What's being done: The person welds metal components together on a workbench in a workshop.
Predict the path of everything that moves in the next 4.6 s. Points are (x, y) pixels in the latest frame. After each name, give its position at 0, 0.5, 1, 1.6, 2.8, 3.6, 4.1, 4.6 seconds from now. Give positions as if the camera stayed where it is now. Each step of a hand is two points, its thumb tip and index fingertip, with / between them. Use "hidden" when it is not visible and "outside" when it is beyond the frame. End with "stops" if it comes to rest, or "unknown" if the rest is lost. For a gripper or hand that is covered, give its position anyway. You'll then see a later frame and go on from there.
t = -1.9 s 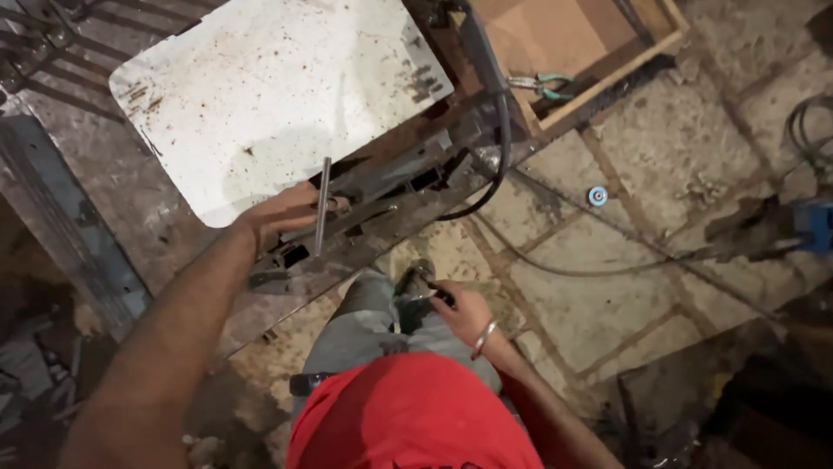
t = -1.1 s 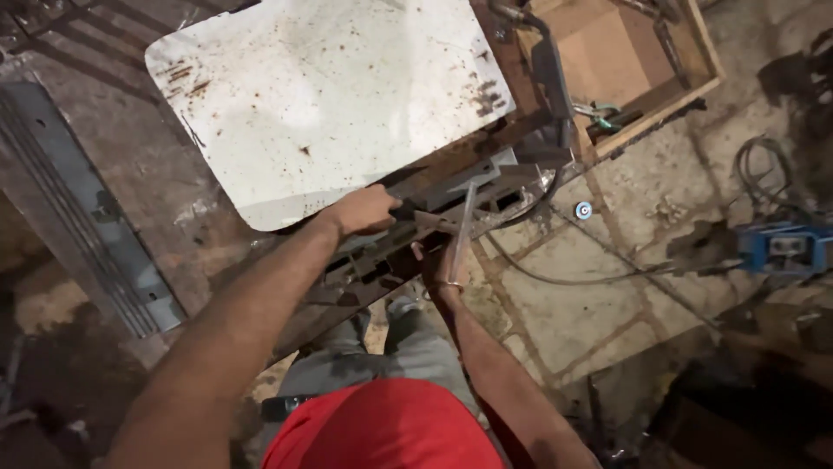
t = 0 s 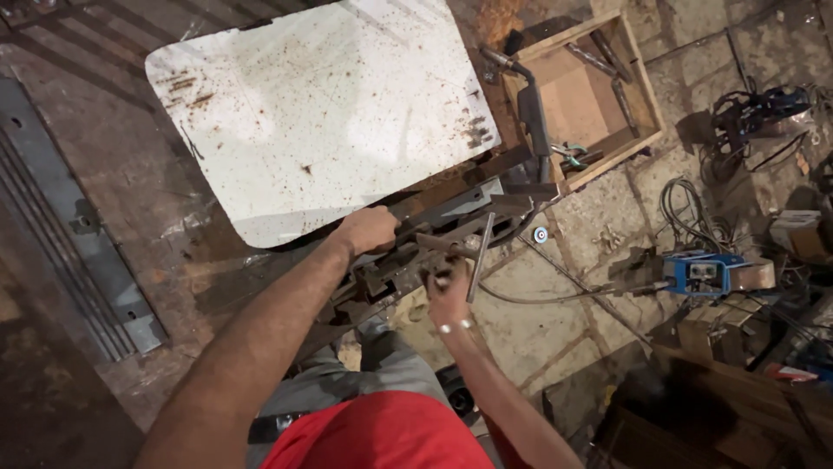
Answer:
metal C-clamp with T-handle: (445, 246) (440, 251) (441, 252) (435, 255) (429, 252) (437, 252) stops
left hand: (389, 239)/(395, 233) (382, 237)/(398, 226) (392, 234)/(398, 232) (392, 235)/(398, 232) (393, 239)/(392, 238) (388, 242)/(396, 234) (380, 235)/(368, 212) (481, 258)/(451, 245)
right hand: (427, 277)/(454, 252) (503, 253)/(499, 215) (490, 317)/(494, 274) (467, 279)/(486, 246) (495, 270)/(458, 254) (495, 285)/(471, 254) (494, 382)/(513, 356) (485, 386)/(497, 367)

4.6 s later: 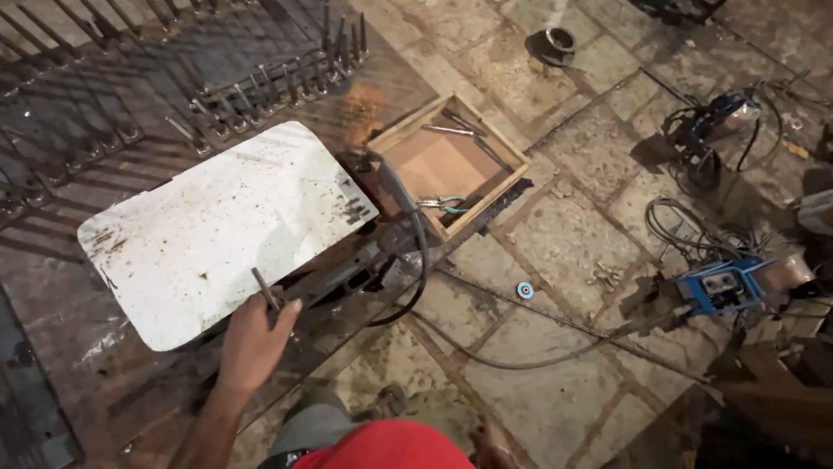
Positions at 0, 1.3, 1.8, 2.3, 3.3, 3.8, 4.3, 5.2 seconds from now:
metal C-clamp with T-handle: (276, 307) (259, 300) (268, 294) (264, 295) (267, 287) (275, 293) (284, 298) (284, 298)
short steel rod: (448, 130) (448, 130) (440, 130) (434, 130) hidden hidden hidden (352, 253)
left hand: (296, 303)/(280, 299) (270, 284)/(260, 313) (270, 283)/(255, 306) (270, 283)/(255, 305) (261, 278)/(253, 296) unknown
right hand: (461, 463)/(474, 439) (458, 169)/(464, 156) (437, 159)/(443, 139) (433, 154)/(435, 136) (450, 164)/(451, 152) unknown

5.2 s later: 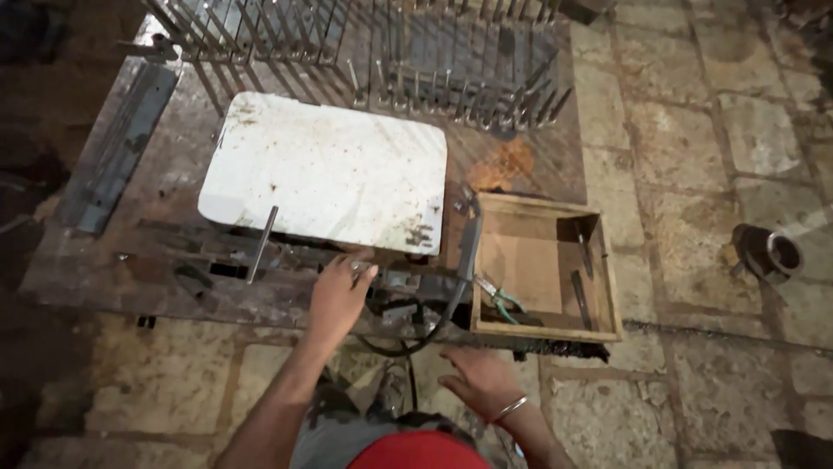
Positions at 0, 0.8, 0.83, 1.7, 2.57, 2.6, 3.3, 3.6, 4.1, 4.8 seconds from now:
short steel rod: (361, 267) (380, 263) (384, 261) (413, 281) (411, 286) (411, 286) hidden hidden hidden hidden
short steel channel piece: hidden hidden hidden hidden (464, 311) (464, 307) (451, 293) (444, 299) (446, 294) (420, 281)
left hand: (372, 270)/(367, 256) (393, 262)/(386, 251) (399, 260)/(395, 247) (420, 289)/(402, 274) (416, 293)/(403, 285) (414, 295)/(402, 282) (413, 289)/(406, 284) (414, 290)/(406, 284) (408, 289)/(406, 286) (414, 292)/(401, 267)
right hand: (443, 383)/(446, 355) (438, 371)/(442, 348) (439, 369)/(444, 349) (402, 335)/(401, 313) (470, 316)/(477, 300) (472, 312)/(477, 297) (461, 292)/(454, 277) (452, 299)/(443, 283) (453, 287)/(452, 282) (414, 287)/(419, 268)

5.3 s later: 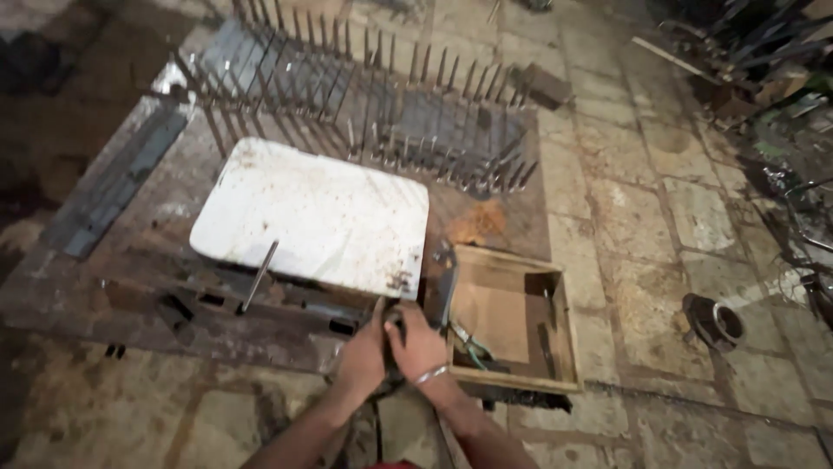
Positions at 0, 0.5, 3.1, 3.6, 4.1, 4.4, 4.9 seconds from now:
short steel channel piece: (392, 317) (410, 312) hidden hidden (409, 323) (409, 323) (369, 325)
left hand: (382, 342)/(377, 303) (380, 326)/(397, 312) unknown

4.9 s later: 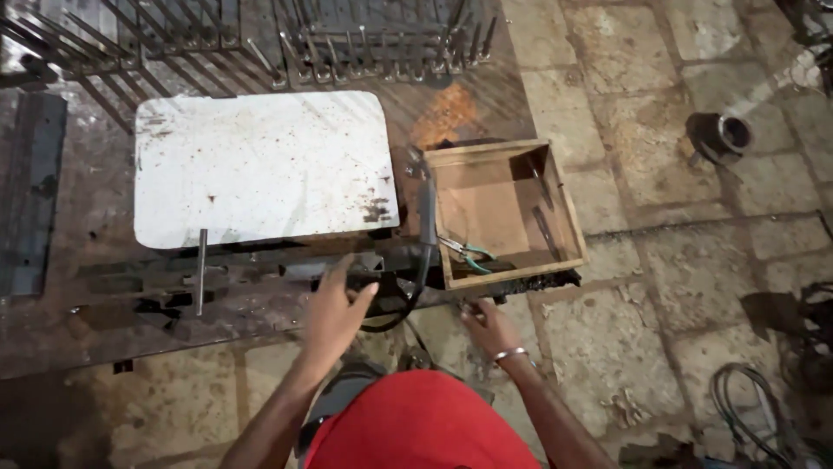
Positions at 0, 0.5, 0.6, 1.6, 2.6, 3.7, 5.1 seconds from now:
MIG welding torch with black hose: (427, 208) (427, 208) (427, 208) (462, 255) (425, 362) (391, 341) (390, 338)
short steel channel piece: (361, 276) (375, 265) (375, 266) (369, 261) (366, 253) (369, 250) (375, 248)
left hand: (373, 284)/(348, 254) (383, 271)/(370, 250) (382, 273)/(370, 253) (385, 267)/(358, 251) (375, 272)/(356, 257) (377, 267)/(360, 257) (383, 244)/(360, 259)
right hand: (465, 317)/(471, 304) (411, 312)/(419, 290) (415, 318)/(425, 306) (444, 277)/(452, 260) (425, 371)/(415, 379) (391, 341)/(384, 351) (391, 340)/(387, 353)

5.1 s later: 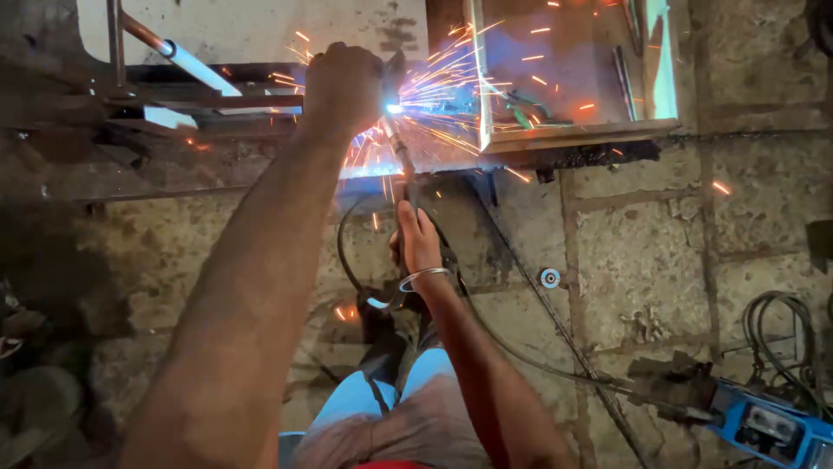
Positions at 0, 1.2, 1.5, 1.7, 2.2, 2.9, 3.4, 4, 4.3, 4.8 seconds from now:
MIG welding torch with black hose: (405, 202) (434, 277) (528, 297) (524, 267) outside outside outside outside outside outside
short steel channel piece: (392, 73) (382, 84) (367, 84) (356, 85) (367, 87) (382, 90) (376, 61) (380, 70) (380, 70) (384, 92)
left hand: (403, 63)/(370, 90) (391, 104)/(371, 87) (401, 145)/(369, 84) (423, 321)/(415, 292) (402, 260)/(389, 268) (405, 140)/(356, 145) (405, 93)/(371, 85) (405, 84)/(378, 93) (396, 91)/(374, 88) (384, 95)/(375, 109)
right hand: (406, 205)/(400, 223) (403, 283)/(399, 292) (514, 281)/(500, 288) (549, 236)/(504, 245) outside outside outside outside outside outside

